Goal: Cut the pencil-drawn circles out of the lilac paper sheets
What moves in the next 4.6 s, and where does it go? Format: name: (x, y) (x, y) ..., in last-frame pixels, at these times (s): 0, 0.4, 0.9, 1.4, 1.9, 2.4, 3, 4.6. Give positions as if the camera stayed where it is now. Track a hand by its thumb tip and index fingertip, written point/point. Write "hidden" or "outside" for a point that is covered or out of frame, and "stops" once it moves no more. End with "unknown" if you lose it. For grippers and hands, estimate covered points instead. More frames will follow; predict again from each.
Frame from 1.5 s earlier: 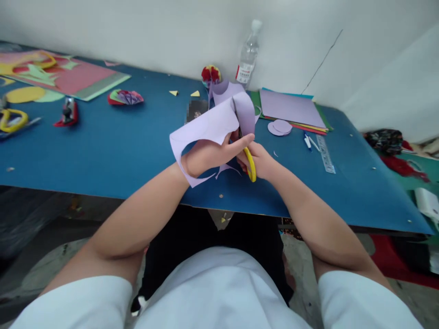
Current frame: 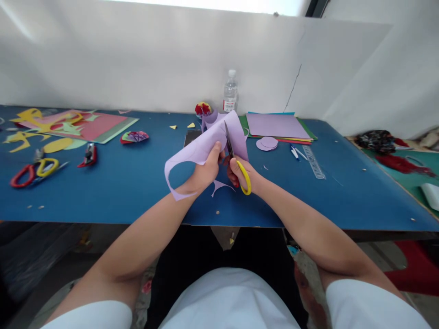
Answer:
right hand: (229, 157)/(224, 165) (229, 158)/(226, 166) (226, 157)/(228, 167) (227, 157)/(229, 167) (225, 159)/(227, 170) (226, 158)/(226, 169) (225, 160)/(227, 171) (215, 166)/(231, 172)

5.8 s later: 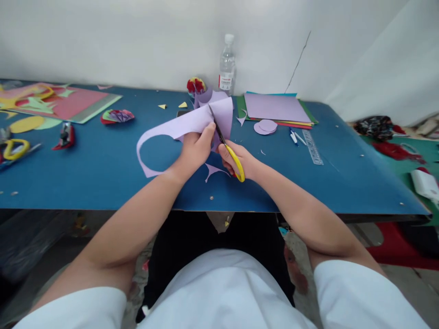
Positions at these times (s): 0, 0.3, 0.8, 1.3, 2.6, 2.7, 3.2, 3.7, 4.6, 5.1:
lilac paper sheet with circle cutouts: (196, 120) (196, 117) (195, 116) (196, 120) (199, 123) (200, 122) (204, 121) (206, 120) (205, 120) (201, 122)
left hand: (214, 120)/(209, 142) (210, 123)/(209, 141) (209, 110)/(206, 137) (212, 116)/(207, 139) (216, 123)/(208, 140) (217, 123)/(210, 140) (223, 128)/(215, 141) (224, 136)/(215, 142) (227, 143)/(217, 142) (227, 144)/(220, 149)
right hand: (212, 143)/(219, 155) (213, 142)/(218, 153) (214, 144)/(218, 155) (211, 144)/(220, 156) (205, 153)/(221, 156) (205, 153)/(222, 156) (207, 160)/(224, 155) (209, 160)/(222, 155) stops

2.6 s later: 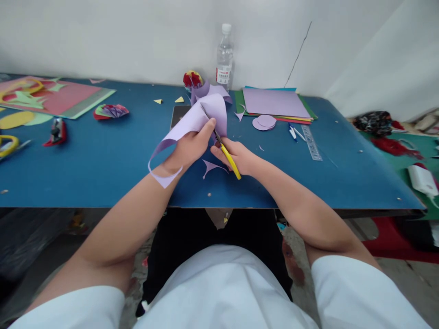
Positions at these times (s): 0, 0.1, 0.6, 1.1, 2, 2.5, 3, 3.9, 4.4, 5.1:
lilac paper sheet with circle cutouts: (195, 118) (196, 117) (200, 116) (202, 115) (201, 115) (198, 117) (198, 118) (194, 109) (194, 110) (191, 108)
left hand: (213, 118)/(205, 136) (215, 118)/(208, 136) (220, 123)/(212, 137) (222, 132)/(212, 138) (225, 139)/(214, 138) (225, 140)/(218, 145) (226, 141)/(214, 149) (201, 102)/(201, 129) (205, 109)/(199, 132) (203, 106)/(198, 126)
right hand: (202, 149)/(219, 152) (202, 149)/(219, 153) (204, 156)/(222, 151) (206, 156)/(220, 151) (208, 156)/(212, 147) (209, 159)/(215, 150) (208, 161)/(216, 151) (207, 141)/(222, 149) (208, 135)/(220, 149) (210, 136)/(221, 150)

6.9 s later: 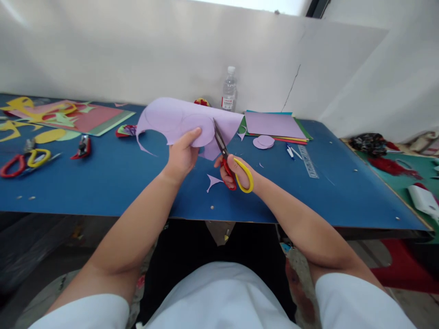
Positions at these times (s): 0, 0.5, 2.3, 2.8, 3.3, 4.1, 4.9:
lilac paper sheet with circle cutouts: (189, 121) (189, 120) (217, 128) (217, 128) (216, 129) (214, 130) (210, 138)
left hand: (202, 125)/(198, 126) (206, 126)/(203, 130) (212, 126)/(215, 137) (213, 128)/(214, 135) unknown
right hand: (227, 152)/(216, 167) (228, 149)/(218, 165) (214, 154)/(221, 166) (215, 150)/(221, 164) (215, 149)/(224, 165) (215, 150)/(223, 165) (209, 163)/(221, 167)

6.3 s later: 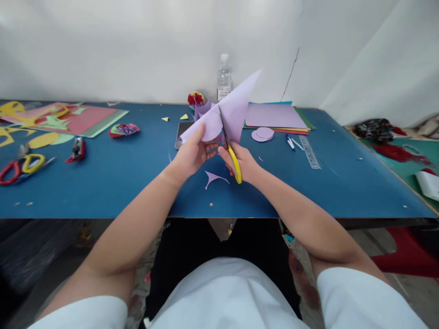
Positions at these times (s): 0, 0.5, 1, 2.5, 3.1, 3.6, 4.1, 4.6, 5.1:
lilac paper sheet with circle cutouts: (219, 114) (203, 118) (199, 123) (201, 127) (195, 132) (196, 132) (199, 130) (198, 131) (203, 131)
scissors with yellow and red handles: (229, 148) (230, 146) (227, 147) (228, 148) (222, 155) stops
left hand: (207, 117)/(215, 133) (206, 125)/(203, 135) (214, 124)/(209, 139) (215, 129)/(210, 144) (220, 135)/(214, 150) (219, 136)/(213, 149) (213, 127)/(211, 145) (215, 131)/(213, 146) (220, 142)/(212, 152)
right hand: (211, 146)/(224, 155) (214, 141)/(226, 156) (214, 144)/(226, 157) (213, 142)/(219, 158) (207, 161)/(224, 162) (207, 158)/(224, 162) (204, 160)/(224, 162) (206, 161)/(223, 162) (208, 168)/(221, 163)

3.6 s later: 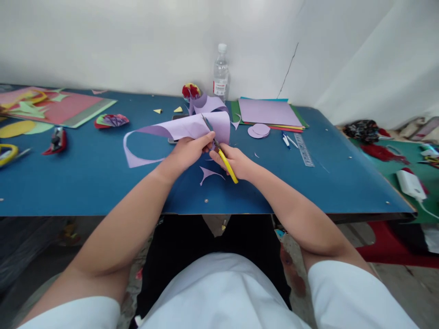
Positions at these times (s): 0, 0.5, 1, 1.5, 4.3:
left hand: (215, 131)/(208, 145) (209, 121)/(207, 140) (211, 126)/(208, 141) (216, 138)/(207, 147) unknown
right hand: (202, 153)/(220, 158) (199, 156)/(220, 158) (201, 157)/(219, 158) (203, 164)/(217, 159) (210, 137)/(215, 153)

